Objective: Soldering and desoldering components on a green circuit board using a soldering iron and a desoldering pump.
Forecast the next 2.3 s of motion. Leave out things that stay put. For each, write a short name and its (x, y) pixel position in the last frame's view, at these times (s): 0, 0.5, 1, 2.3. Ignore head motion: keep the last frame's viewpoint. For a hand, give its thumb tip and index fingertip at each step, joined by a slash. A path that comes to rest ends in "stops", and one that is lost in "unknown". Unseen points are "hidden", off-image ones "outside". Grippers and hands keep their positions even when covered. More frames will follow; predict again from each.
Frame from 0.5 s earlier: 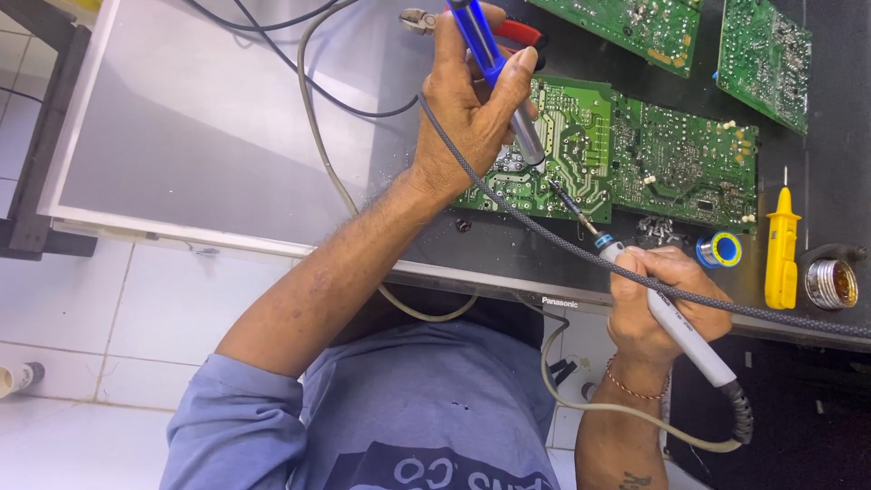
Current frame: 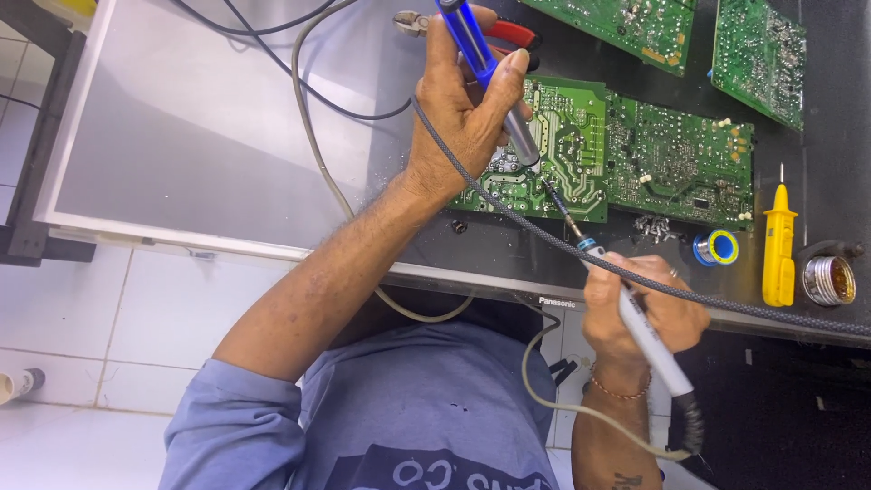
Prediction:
grey soldering iron: (626, 305) (628, 306) (661, 282) (648, 297)
right hand: (606, 261)/(615, 260) (610, 263)/(618, 261) (642, 243)/(641, 257) (622, 251)/(630, 262)

